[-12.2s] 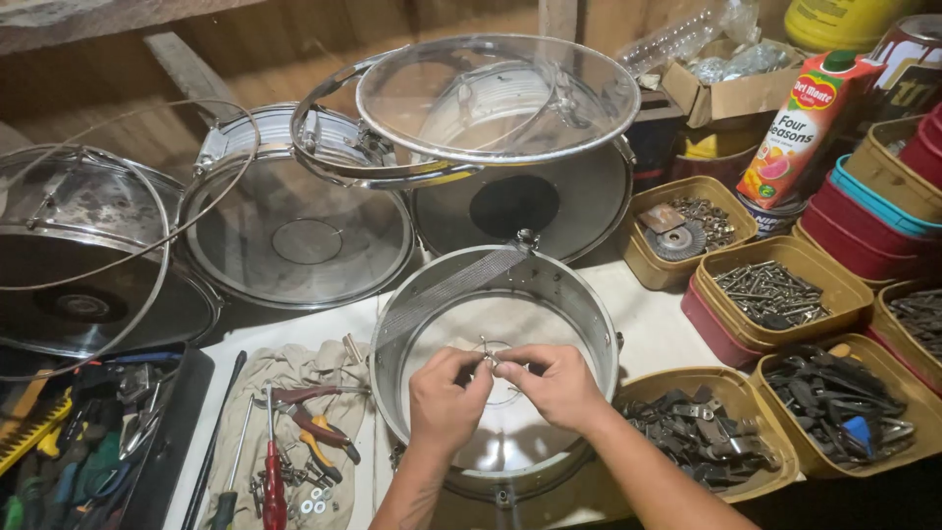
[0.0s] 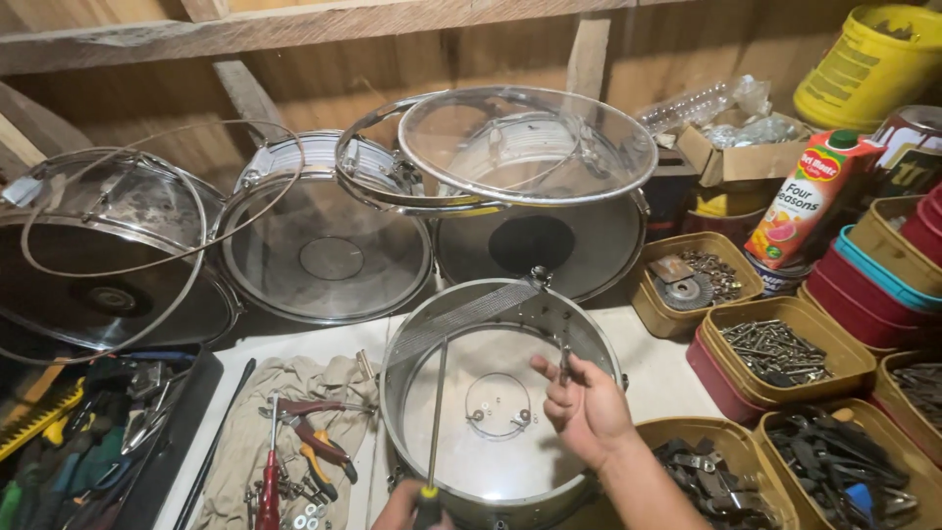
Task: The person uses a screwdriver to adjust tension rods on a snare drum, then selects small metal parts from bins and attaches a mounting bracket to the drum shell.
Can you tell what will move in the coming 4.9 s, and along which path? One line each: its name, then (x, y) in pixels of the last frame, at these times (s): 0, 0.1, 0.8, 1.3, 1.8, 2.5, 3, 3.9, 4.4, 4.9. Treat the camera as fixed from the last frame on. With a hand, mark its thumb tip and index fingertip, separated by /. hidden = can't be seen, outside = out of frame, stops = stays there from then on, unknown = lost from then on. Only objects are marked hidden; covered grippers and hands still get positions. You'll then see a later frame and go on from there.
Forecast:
long screwdriver with black and yellow handle: hidden (439, 431) (515, 356) (536, 379) (546, 393) (550, 392) (527, 394) (470, 358) stops
small chrome mounting bracket: (564, 365) (561, 366) (529, 379) (528, 378) (525, 388) (519, 391) (516, 385) (495, 395) stops
right hand: (571, 356)/(557, 359) (567, 360)/(542, 357) (532, 384)/(513, 381) (528, 384)/(498, 384) (526, 388)/(493, 392) (524, 389)/(490, 391) (518, 387)/(502, 387) (511, 412)/(504, 397) stops

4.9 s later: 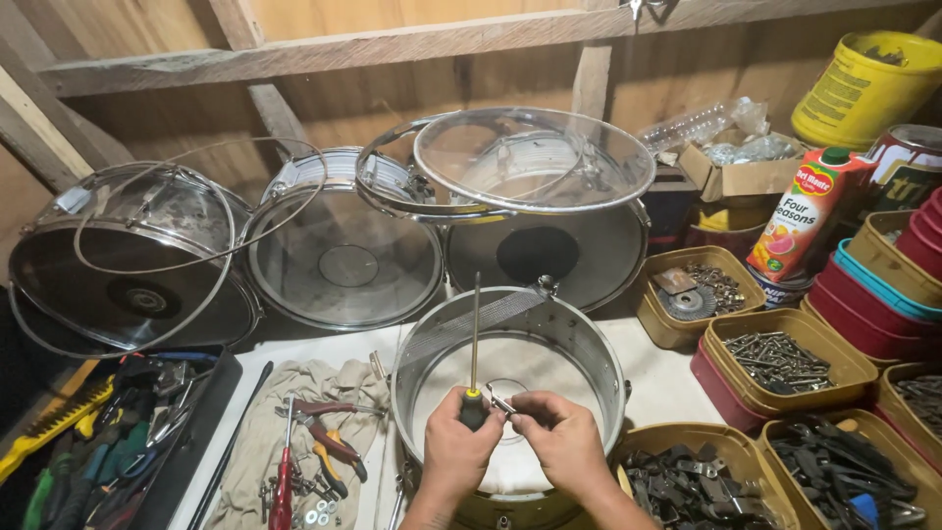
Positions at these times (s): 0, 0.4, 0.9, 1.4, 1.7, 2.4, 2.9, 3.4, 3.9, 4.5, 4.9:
long screwdriver with black and yellow handle: (474, 358) (471, 358) (470, 358) (471, 359) (467, 363) (472, 361) (468, 363) (495, 434) (491, 455) (499, 467) (499, 469)
small chrome mounting bracket: (500, 403) (501, 403) (501, 405) (500, 404) (498, 406) (501, 400) (499, 402) (547, 367) stops
left hand: (499, 414)/(488, 413) (498, 410)/(486, 414) (495, 411)/(483, 413) (495, 413)/(484, 415) (496, 424)/(486, 416) (499, 411)/(486, 416) (504, 418)/(486, 416) (473, 490)/(469, 441) (470, 518)/(463, 466) (474, 519)/(475, 494) (455, 517)/(471, 509)
right hand: (513, 418)/(512, 403) (512, 419)/(510, 406) (512, 420)/(510, 407) (511, 421)/(510, 408) (511, 423)/(507, 409) (517, 416)/(511, 402) (515, 417)/(510, 405) (559, 377)/(561, 364) (559, 378)/(562, 366) (560, 381)/(563, 367) (556, 386)/(558, 370)

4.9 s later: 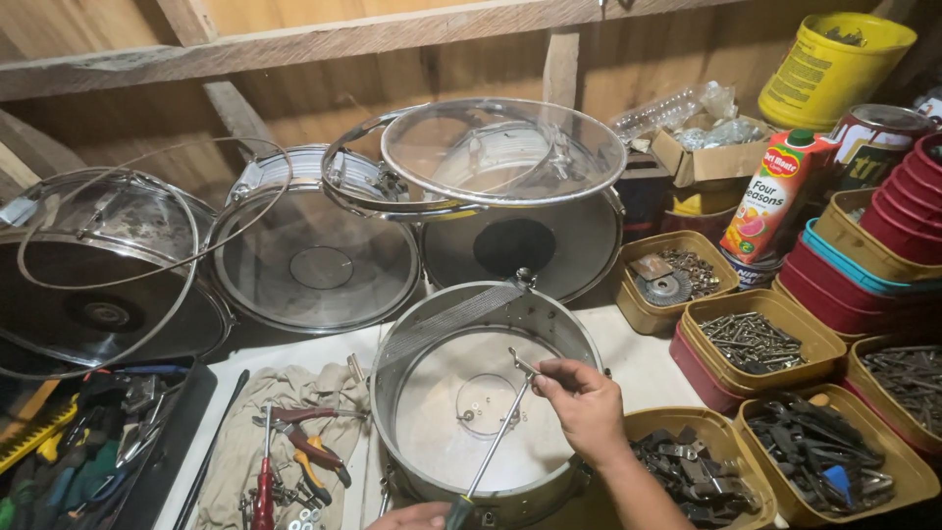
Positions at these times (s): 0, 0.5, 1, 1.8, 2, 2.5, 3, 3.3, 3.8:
long screwdriver with black and yellow handle: (484, 467) (478, 466) (462, 461) (459, 465) (459, 465) (457, 465) (457, 467) (459, 465) (465, 474)
left hand: (441, 519)/(458, 508) (450, 525)/(449, 492) (440, 513)/(425, 469) (430, 521)/(422, 502) (440, 520)/(416, 484) (436, 521)/(416, 491) (438, 518)/(417, 492) (432, 521)/(423, 505) outside/(428, 504)

